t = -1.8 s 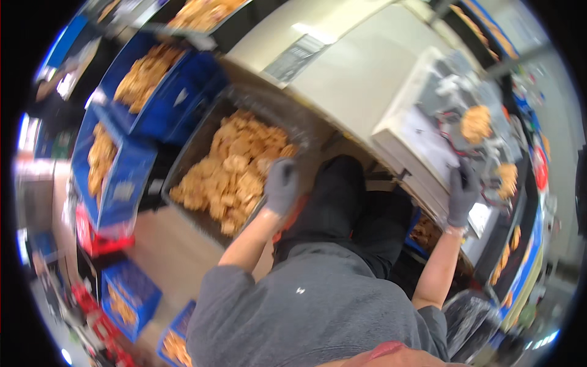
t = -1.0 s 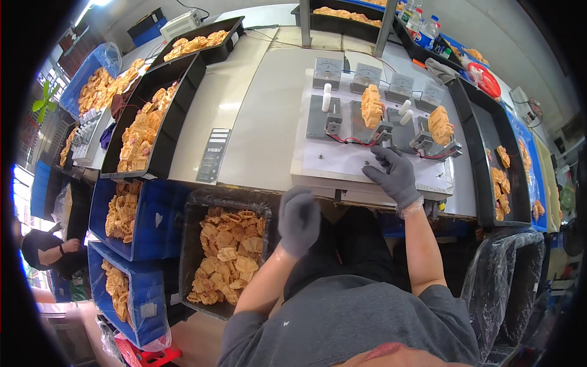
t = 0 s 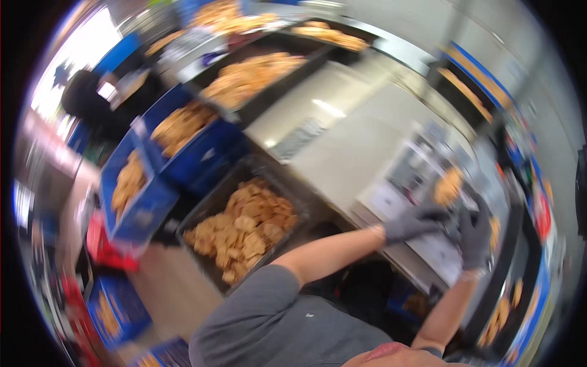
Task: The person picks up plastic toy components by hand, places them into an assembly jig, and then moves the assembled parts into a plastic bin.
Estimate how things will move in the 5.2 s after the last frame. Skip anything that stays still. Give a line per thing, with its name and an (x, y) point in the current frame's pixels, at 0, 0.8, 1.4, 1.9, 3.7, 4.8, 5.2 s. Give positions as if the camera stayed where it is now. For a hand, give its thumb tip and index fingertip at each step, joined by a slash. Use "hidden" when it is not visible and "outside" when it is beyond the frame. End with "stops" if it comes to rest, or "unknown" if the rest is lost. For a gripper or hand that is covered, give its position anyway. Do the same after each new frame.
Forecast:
left hand: (438, 230)/(448, 216) (444, 232)/(456, 217) (433, 218)/(428, 206) (427, 221)/(423, 211) (198, 299)/(196, 298) (229, 340)/(227, 340) (224, 337)/(225, 337)
right hand: (462, 211)/(469, 197) (520, 145)/(523, 127) (515, 160)/(517, 140) (484, 117)/(479, 90) (235, 211)/(231, 189) (269, 159)/(268, 153) (269, 155)/(268, 152)

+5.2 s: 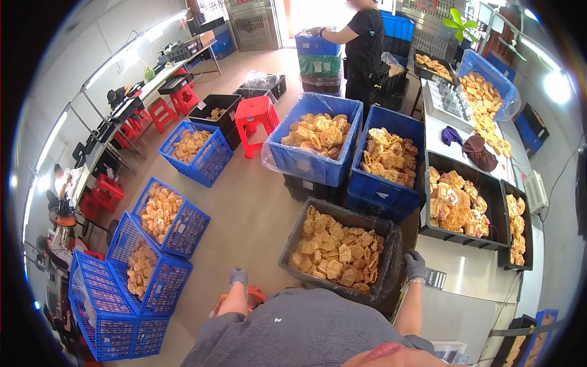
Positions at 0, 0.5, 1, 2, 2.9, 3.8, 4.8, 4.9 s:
left hand: (242, 271)/(241, 271) (241, 275)/(240, 274) (243, 273)/(240, 270) (232, 290)/(230, 286) (238, 300)/(237, 300) (291, 263)/(287, 261) (326, 255)/(321, 249) (326, 255)/(321, 247)
right hand: (406, 254)/(408, 250) (407, 255)/(408, 251) (408, 257)/(409, 254) (470, 97)/(484, 83) (447, 130)/(461, 116) (364, 246)/(377, 235) (330, 270)/(351, 265) (331, 272)/(352, 268)

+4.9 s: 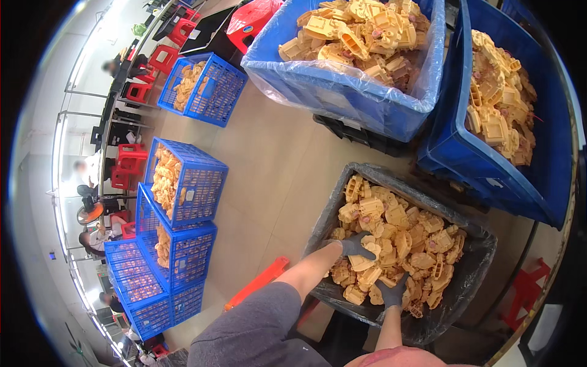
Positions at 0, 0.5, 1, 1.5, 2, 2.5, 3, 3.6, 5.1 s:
bunch of tan plastic toy parts: (376, 260) (376, 261) (380, 267) (361, 274) hidden outside hidden hidden hidden
left hand: (373, 259)/(370, 234) (376, 257)/(380, 242) (384, 264)/(388, 255) (353, 275)/(367, 251) unknown
right hand: (376, 281)/(409, 272) (369, 290)/(400, 275) (372, 278)/(391, 263) (358, 291)/(386, 265) unknown

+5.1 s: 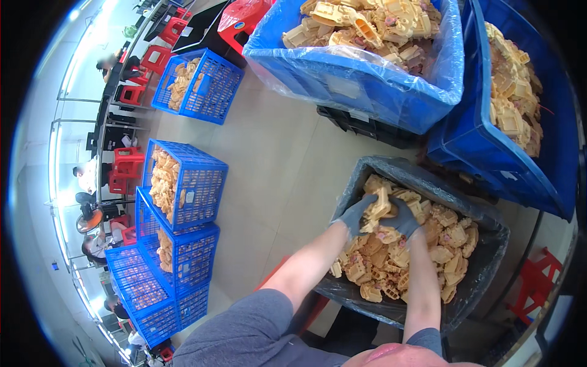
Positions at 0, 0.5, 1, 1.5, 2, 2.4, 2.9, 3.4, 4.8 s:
bunch of tan plastic toy parts: (379, 209) (384, 301) hidden hidden hidden hidden hidden hidden hidden
bunch of tan plastic toy parts: hidden hidden hidden hidden hidden (455, 262) (452, 243) (444, 245) outside
left hand: (376, 196)/(378, 201) (364, 287)/(383, 284) unknown
right hand: (379, 222)/(385, 197) (382, 324)/(401, 291) unknown

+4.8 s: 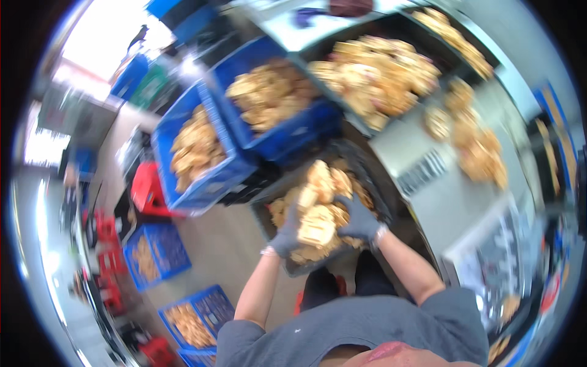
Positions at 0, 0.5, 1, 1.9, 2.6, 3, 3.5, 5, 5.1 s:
bunch of tan plastic toy parts: (321, 209) (465, 181) (488, 168) (430, 165) stops
left hand: (324, 240)/(301, 197) (445, 196)/(437, 148) (471, 171)/(445, 137) (303, 251)/(295, 249) (289, 213)/(296, 223) (290, 215)/(292, 224) (295, 208)/(290, 219) (304, 209)/(300, 192) (305, 210)/(300, 193)
right hand: (340, 231)/(336, 199) (456, 192)/(454, 163) (481, 175)/(485, 146) (394, 168)/(389, 150) (302, 201)/(306, 184) (294, 209)/(299, 191) (296, 205)/(301, 189) (318, 205)/(311, 210) (318, 204)/(309, 210)

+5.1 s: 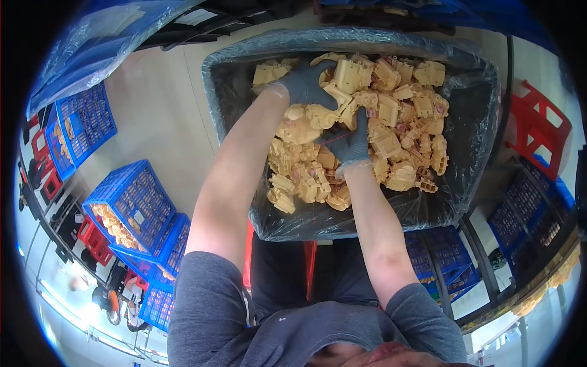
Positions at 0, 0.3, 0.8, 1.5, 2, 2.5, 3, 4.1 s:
bunch of tan plastic toy parts: (334, 110) (336, 115) (361, 200) hidden (551, 288) (555, 284) (552, 273) hidden
left hand: (333, 107)/(334, 65) (324, 127)/(329, 90) (339, 253)/(349, 208) unknown
right hand: (361, 107)/(333, 103) (355, 118)/(337, 109) (364, 217)/(353, 183) (536, 322)/(544, 309) (550, 293)/(551, 277) (554, 287)/(549, 287) (542, 284)/(552, 279) outside

